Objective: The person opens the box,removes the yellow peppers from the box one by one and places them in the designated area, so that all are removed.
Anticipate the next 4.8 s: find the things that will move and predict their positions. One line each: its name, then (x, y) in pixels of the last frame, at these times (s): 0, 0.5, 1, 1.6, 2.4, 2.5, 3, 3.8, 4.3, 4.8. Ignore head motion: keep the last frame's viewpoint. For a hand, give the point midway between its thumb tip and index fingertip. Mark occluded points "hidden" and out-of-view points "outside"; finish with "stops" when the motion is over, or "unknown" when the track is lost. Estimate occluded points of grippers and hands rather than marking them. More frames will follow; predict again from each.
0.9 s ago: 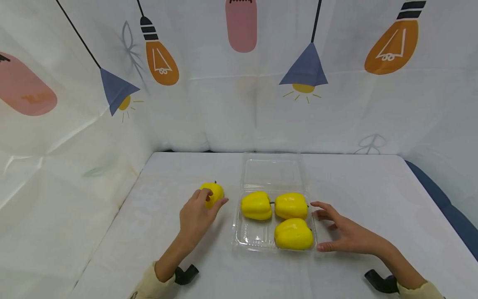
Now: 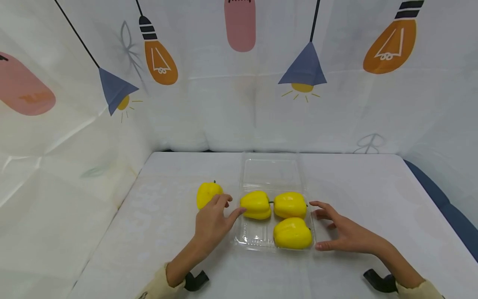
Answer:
left hand: (239, 210) (248, 214) (259, 219) (270, 227) (284, 232) (285, 232) (292, 235) (296, 238) (297, 237) (298, 233)

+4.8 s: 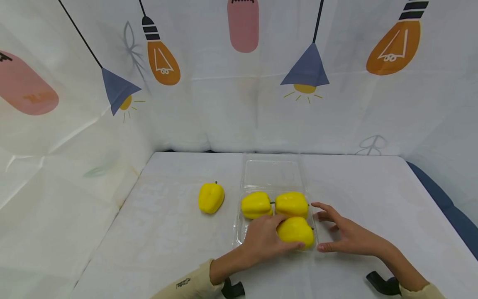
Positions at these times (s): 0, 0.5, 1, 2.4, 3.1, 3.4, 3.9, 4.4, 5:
yellow bell pepper: (295, 233) (295, 232) (293, 231) (268, 215) (246, 204) (238, 201) (222, 197) (207, 192) (197, 190)
left hand: (299, 235) (298, 233) (295, 231) (266, 217) (243, 207) (234, 204) (217, 199) (201, 196) (188, 192)

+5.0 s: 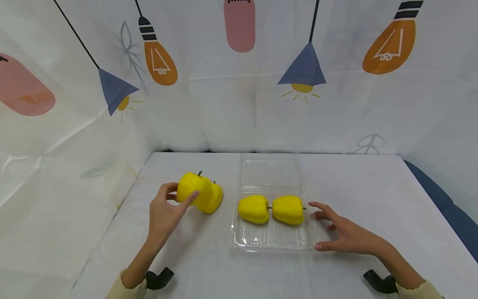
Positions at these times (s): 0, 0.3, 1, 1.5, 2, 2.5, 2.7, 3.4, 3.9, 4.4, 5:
yellow bell pepper: (194, 189) (188, 188) (181, 192) (182, 195) stops
left hand: (185, 192) (180, 191) (174, 194) (176, 198) (178, 199) (177, 199) (175, 198) (186, 197) (197, 198) (211, 200) (228, 202)

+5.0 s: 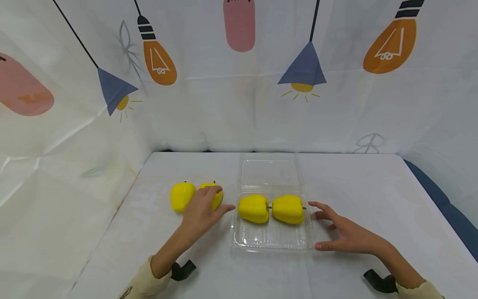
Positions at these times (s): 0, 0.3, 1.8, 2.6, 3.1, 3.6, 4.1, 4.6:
left hand: (228, 202) (235, 203) (258, 209) (260, 211) (260, 211) (261, 209) (258, 210) (249, 211)

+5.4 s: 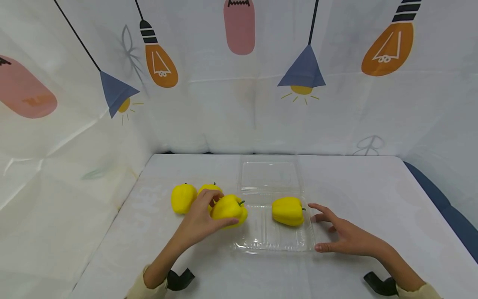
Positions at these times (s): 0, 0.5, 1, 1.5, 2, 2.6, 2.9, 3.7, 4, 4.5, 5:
yellow bell pepper: (230, 212) (220, 214) (214, 221) (205, 225) (201, 229) stops
left hand: (231, 212) (220, 214) (214, 221) (206, 225) (203, 225) (199, 227) (198, 227) (199, 226) (199, 226) (200, 222) (216, 215)

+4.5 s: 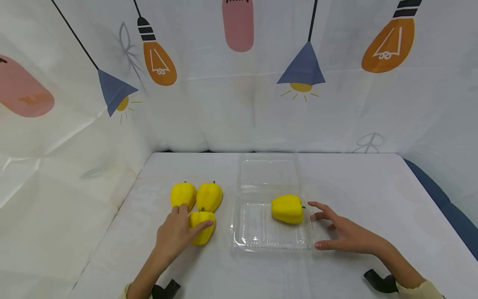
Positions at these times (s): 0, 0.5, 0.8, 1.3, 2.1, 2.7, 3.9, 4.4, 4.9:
left hand: (199, 221) (216, 213) (223, 214) (240, 213) (260, 207) (271, 209) (287, 212) stops

